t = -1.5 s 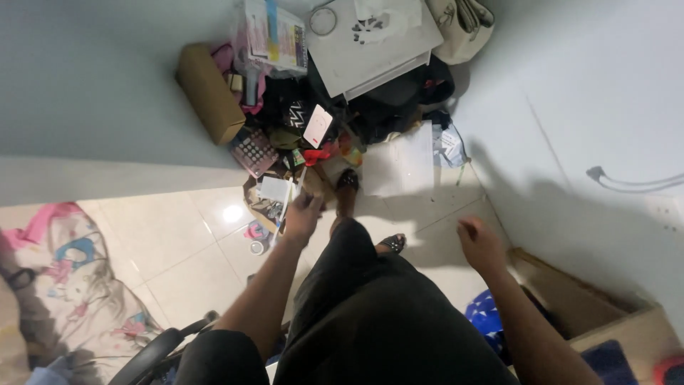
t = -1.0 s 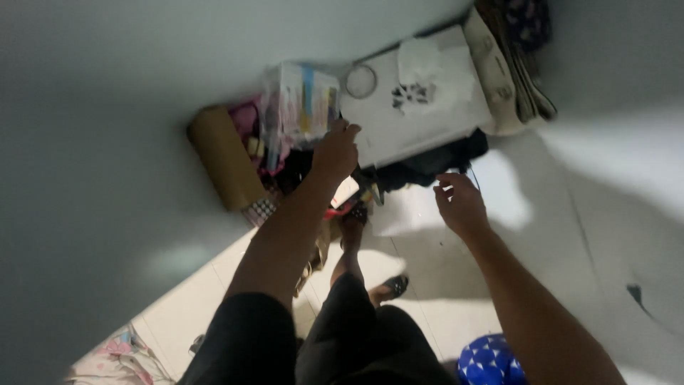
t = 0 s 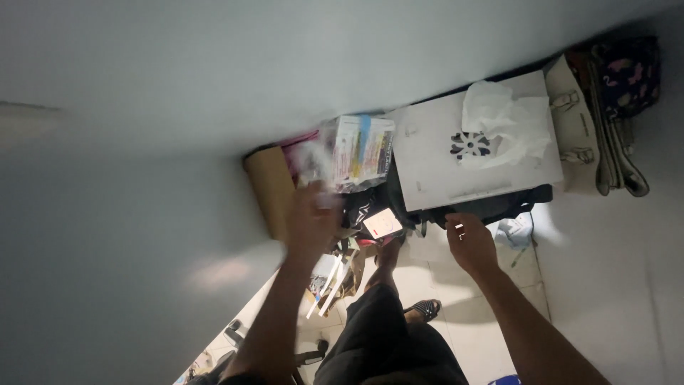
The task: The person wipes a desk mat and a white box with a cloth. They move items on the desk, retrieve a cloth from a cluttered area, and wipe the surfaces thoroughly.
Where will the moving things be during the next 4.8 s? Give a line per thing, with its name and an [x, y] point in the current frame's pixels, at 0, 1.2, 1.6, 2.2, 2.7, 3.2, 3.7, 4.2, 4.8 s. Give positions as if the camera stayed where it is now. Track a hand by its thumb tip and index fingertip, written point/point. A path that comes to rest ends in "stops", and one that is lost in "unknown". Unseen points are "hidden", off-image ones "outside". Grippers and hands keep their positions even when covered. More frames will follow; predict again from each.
white box-like stand with flower cutout: [472, 145] [472, 145] [472, 145] [475, 145] [472, 148] [467, 150] [471, 148] [471, 147] [484, 158]
roll of clear tape: [312, 171] [296, 159] stops
left hand: [336, 201]/[322, 186] [325, 190]/[324, 187] [371, 248]/[370, 246] [413, 182]/[402, 169] [414, 185]/[397, 171] [414, 177]/[398, 170] [417, 179]/[398, 173] [416, 183]/[400, 175] [422, 197]/[409, 183]
right hand: [449, 224]/[449, 218] [462, 219]/[466, 214] [452, 228]/[453, 226] [502, 186]/[496, 190] [513, 166]/[496, 166] [538, 167]/[540, 184] [542, 155]/[539, 167] [551, 161]/[542, 166] [573, 177]/[563, 188]

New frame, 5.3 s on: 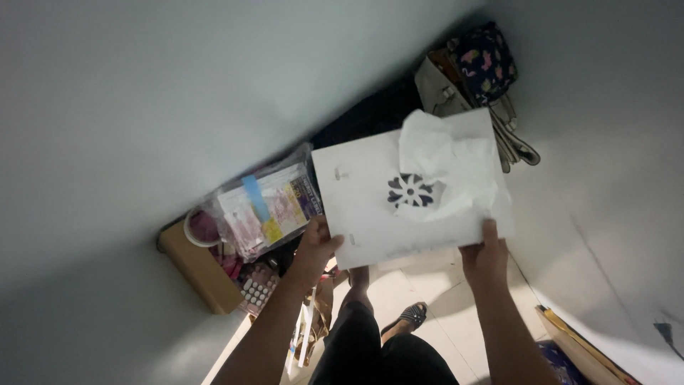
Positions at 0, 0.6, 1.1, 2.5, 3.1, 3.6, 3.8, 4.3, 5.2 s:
white box-like stand with flower cutout: [410, 190] [430, 257] [490, 335] outside outside outside outside outside outside
left hand: [344, 237]/[334, 220] [350, 299]/[343, 277] [401, 362]/[397, 329] outside outside outside outside outside outside
right hand: [489, 217]/[479, 217] [481, 306]/[496, 299] outside/[545, 372] outside outside outside outside outside outside

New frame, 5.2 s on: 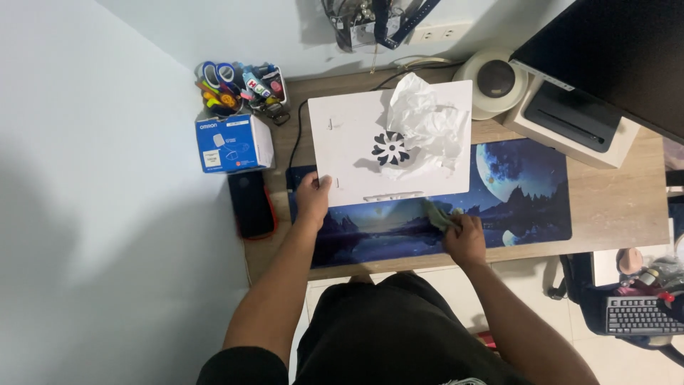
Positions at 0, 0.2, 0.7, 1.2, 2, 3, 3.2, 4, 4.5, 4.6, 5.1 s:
crumpled white tissue: [424, 125] [424, 125] [424, 125] [418, 126] [418, 123] [396, 218] [388, 234] outside outside outside outside
green and pink cloth: [444, 218] [445, 219] [470, 217] [464, 214] [470, 224] stops
left hand: [330, 176]/[324, 174] [328, 177]/[323, 175] [329, 173]/[312, 157] [419, 164]/[425, 154] [427, 135]/[409, 116] [397, 215]/[376, 215] [394, 245]/[372, 245] outside outside outside outside
right hand: [451, 231]/[453, 221] [452, 232]/[456, 221] [477, 228]/[477, 216] [465, 226]/[474, 209] [445, 167]/[456, 139] [433, 151]/[429, 145] [412, 232]/[402, 219] outside outside outside outside/[442, 384]

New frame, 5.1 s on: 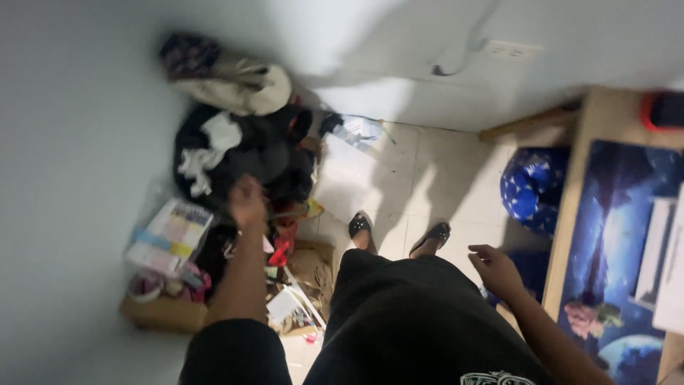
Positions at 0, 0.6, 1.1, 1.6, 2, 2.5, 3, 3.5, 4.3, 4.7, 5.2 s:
white box-like stand with flower cutout: [668, 251] [668, 251] [668, 251] [668, 251] [668, 251] [674, 254] [648, 248] [652, 248] [669, 248] [661, 248] [658, 247]
green and pink cloth: [591, 317] [593, 313] [592, 306] [654, 286] outside outside outside outside outside outside outside
left hand: [251, 182]/[252, 185] [440, 200]/[437, 198] [585, 240]/[578, 232] [678, 281]/[670, 267] outside outside outside outside outside outside outside
right hand: [468, 255]/[470, 249] [588, 313]/[622, 320] [615, 317]/[607, 307] outside outside outside outside outside outside outside outside

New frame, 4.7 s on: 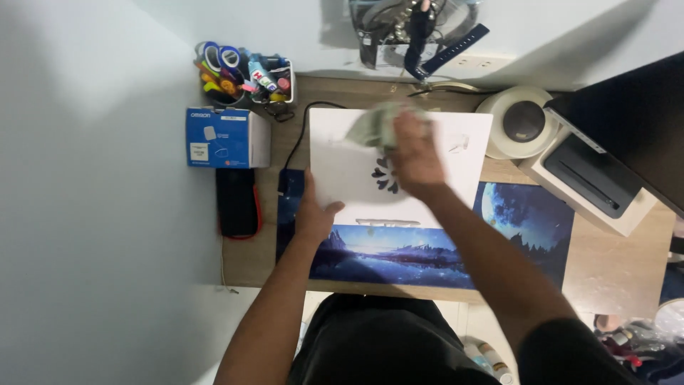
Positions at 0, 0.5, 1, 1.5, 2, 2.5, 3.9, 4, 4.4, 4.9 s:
green and pink cloth: [385, 126] [420, 137] [332, 161] [419, 140] [320, 176] [307, 161] [312, 183] [306, 190] [338, 139] [465, 138]
left hand: [342, 203]/[307, 171] [340, 202]/[306, 169] [339, 204]/[316, 175] [337, 207]/[307, 173] [316, 194]/[319, 182] [281, 182]/[297, 171] [322, 211]/[312, 204] [322, 213]/[309, 203] [319, 216]/[311, 204] [326, 214]/[302, 189]
right hand: [392, 151]/[395, 118] [394, 175]/[410, 145] [341, 201]/[328, 172] [421, 164]/[440, 138] [336, 230]/[315, 203] [323, 193]/[311, 169] [309, 202]/[299, 187] [316, 225]/[296, 204] [371, 158]/[356, 130] [473, 181]/[478, 146]

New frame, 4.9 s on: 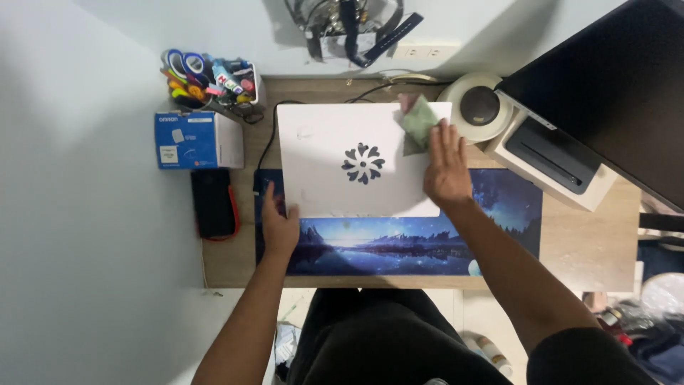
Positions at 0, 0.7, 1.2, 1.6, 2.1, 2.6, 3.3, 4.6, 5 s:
green and pink cloth: [419, 123] [412, 200] [352, 199] [426, 124] [418, 162] [309, 120] [284, 177] [419, 200] [427, 195]
left hand: [294, 205]/[269, 183] [320, 196]/[298, 165] [307, 196]/[295, 164] [309, 196]/[296, 163] [309, 197]/[295, 163] [297, 200]/[289, 164] [305, 216]/[295, 202] [307, 185]/[293, 176] [331, 195]/[326, 156]
right hand: [431, 164]/[431, 128] [397, 225]/[387, 203] [351, 225]/[335, 212] [415, 156]/[424, 124] [417, 187]/[420, 155] [307, 151]/[297, 121] [296, 196]/[270, 181] [435, 213]/[433, 212] [441, 193]/[443, 183]

